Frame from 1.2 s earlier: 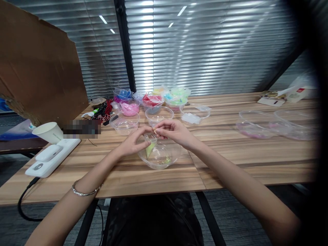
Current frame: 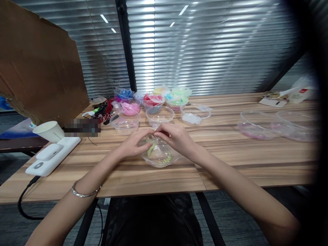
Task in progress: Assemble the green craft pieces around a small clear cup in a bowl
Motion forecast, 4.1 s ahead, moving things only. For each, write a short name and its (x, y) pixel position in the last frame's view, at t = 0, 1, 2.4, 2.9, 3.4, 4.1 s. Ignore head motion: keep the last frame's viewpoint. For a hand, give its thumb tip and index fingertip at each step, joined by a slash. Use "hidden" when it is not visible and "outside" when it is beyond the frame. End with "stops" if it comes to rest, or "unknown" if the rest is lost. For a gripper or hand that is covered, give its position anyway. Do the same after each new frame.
right hand: (157, 134)/(160, 135) (157, 137)/(153, 138) (157, 137)/(152, 139) (157, 139)/(148, 138) (157, 139)/(147, 136) (157, 138)/(147, 134)

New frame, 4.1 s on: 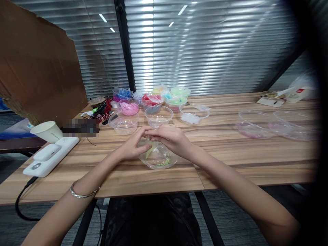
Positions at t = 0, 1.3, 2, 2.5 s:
right hand: (155, 138)/(146, 134) (162, 147)/(156, 145) (165, 164)/(150, 167) (167, 170)/(159, 174)

